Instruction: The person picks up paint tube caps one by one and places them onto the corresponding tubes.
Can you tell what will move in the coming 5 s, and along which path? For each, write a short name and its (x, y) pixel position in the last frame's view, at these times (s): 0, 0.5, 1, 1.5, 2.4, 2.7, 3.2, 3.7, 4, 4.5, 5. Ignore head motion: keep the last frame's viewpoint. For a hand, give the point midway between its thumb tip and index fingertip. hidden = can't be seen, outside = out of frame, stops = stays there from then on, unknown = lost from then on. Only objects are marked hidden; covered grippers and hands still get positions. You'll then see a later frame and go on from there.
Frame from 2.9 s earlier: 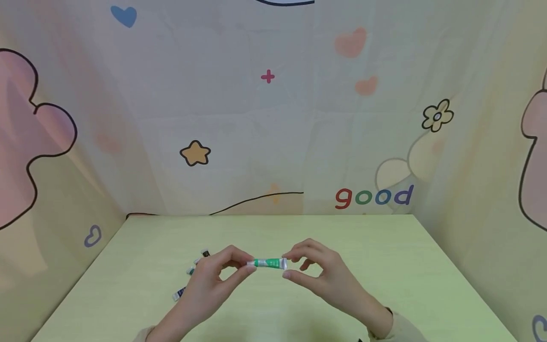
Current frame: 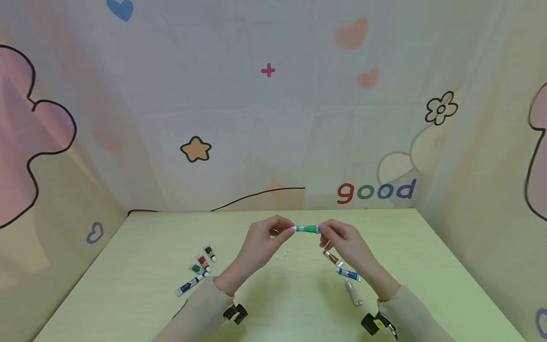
green paint tube: (308, 229) (315, 228) (318, 235) (325, 242) (329, 251) stops
red-brown paint tube: (333, 258) (333, 258) (333, 258) (333, 258) (333, 258) (333, 258) (330, 259) (328, 261) (329, 261) (318, 240) (310, 244)
small white cap: (288, 250) (288, 250) (288, 250) (288, 250) (288, 250) (288, 250) (288, 250) (289, 251) (289, 249) (294, 227) (294, 236)
left hand: (296, 225) (305, 225) (310, 231) (314, 237) (318, 245) (317, 248) (305, 239) (294, 245) (294, 245) (298, 226) (294, 231)
right hand: (318, 226) (324, 226) (328, 235) (333, 241) (338, 248) (339, 249) (331, 254) (328, 258) (329, 259) (320, 241) (313, 244)

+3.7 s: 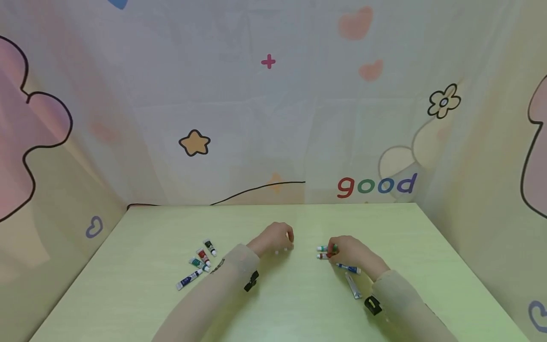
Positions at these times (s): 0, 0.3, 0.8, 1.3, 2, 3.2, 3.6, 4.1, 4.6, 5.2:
red-brown paint tube: (328, 256) (329, 255) (318, 235) (310, 239) (311, 240) (308, 243) (311, 242) (306, 242) (300, 245) (300, 250)
small white cap: (289, 246) (289, 244) (294, 223) (294, 232) (298, 236) (298, 240) (302, 241) (292, 239) (285, 243) (285, 249)
left hand: (295, 239) (294, 240) (298, 221) (295, 226) (299, 231) (300, 233) (303, 237) (294, 234) (288, 236) (289, 243)
right hand: (328, 253) (329, 253) (320, 236) (314, 239) (315, 240) (313, 241) (315, 238) (313, 233) (310, 247) (308, 251)

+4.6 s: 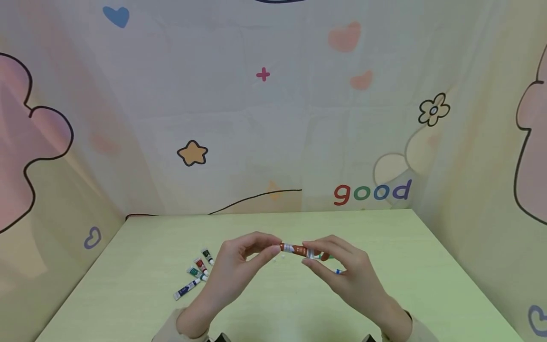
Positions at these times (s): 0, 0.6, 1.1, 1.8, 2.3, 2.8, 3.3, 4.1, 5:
red-brown paint tube: (296, 250) (295, 255) (296, 259) (294, 259) (292, 262) (295, 270) (292, 270) (286, 259) (288, 262)
small white cap: (279, 247) (280, 253) (281, 257) (276, 256) (276, 257) (280, 266) (274, 265) (265, 254) (269, 258)
left hand: (284, 241) (284, 248) (285, 253) (281, 252) (279, 253) (282, 262) (281, 261) (272, 251) (276, 255)
right hand: (305, 251) (303, 256) (306, 257) (300, 258) (300, 263) (303, 269) (301, 270) (297, 259) (300, 263)

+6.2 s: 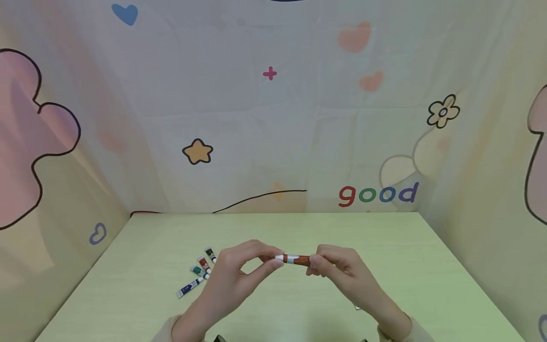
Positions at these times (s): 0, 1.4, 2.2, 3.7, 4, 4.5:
red-brown paint tube: (297, 259) (325, 240) (332, 256) (336, 266) stops
small white cap: (279, 257) (312, 242) (320, 256) (325, 268) stops
left hand: (286, 255) (313, 236) (321, 251) (325, 263) stops
right hand: (312, 261) (331, 233) (340, 249) (344, 259) stops

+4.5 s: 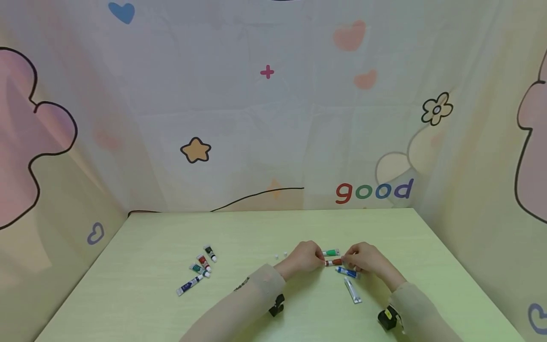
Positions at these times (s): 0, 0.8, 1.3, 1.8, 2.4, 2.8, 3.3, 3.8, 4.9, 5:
blue paint tube: (348, 272) (347, 273) (341, 276) (338, 277) (338, 277) (338, 278) (339, 257) (349, 218) (329, 218) (326, 221)
small white cap: (277, 257) (277, 257) (277, 257) (277, 257) (280, 255) (280, 256) (277, 239) (271, 203) (277, 211) (279, 214)
left hand: (323, 258) (301, 262) (280, 253) (274, 248) (282, 252) (283, 252) (280, 235) (275, 203) (281, 210) (283, 213)
right hand: (342, 254) (342, 263) (336, 269) (334, 272) (334, 272) (335, 272) (335, 254) (343, 219) (323, 217) (321, 220)

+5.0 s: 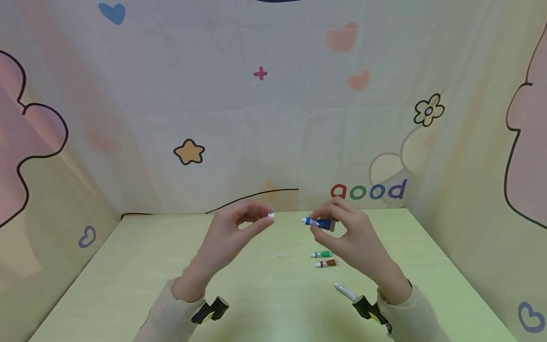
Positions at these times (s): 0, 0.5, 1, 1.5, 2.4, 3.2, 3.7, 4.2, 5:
blue paint tube: (319, 222) (309, 233) (298, 240) (295, 245) (295, 254) (291, 255) (291, 256) (292, 258) (274, 247)
small white cap: (271, 216) (276, 230) (276, 238) (277, 243) (277, 254) (273, 255) (273, 256) (273, 257) (256, 247)
left hand: (276, 215) (281, 226) (281, 235) (281, 238) (282, 249) (279, 250) (280, 251) (280, 251) (263, 241)
right hand: (313, 222) (302, 232) (294, 239) (289, 244) (289, 252) (285, 252) (285, 254) (284, 256) (289, 247)

